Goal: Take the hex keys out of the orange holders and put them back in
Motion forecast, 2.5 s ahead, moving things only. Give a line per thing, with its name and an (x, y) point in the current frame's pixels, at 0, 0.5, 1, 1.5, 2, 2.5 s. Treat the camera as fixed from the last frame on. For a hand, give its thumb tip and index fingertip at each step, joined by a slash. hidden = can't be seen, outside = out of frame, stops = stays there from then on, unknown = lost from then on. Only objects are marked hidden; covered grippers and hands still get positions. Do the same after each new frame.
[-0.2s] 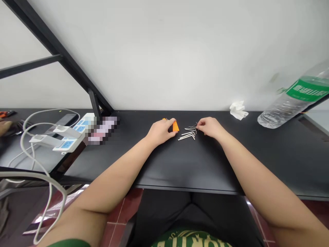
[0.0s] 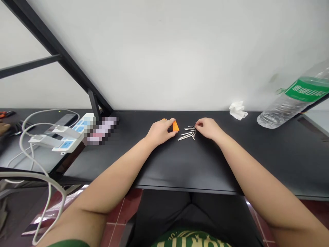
right hand: (196, 127)/(196, 128) (197, 128)/(195, 130) (197, 128)/(192, 130) (198, 124)/(194, 125) (204, 128)/(201, 129) (196, 130)/(191, 133)

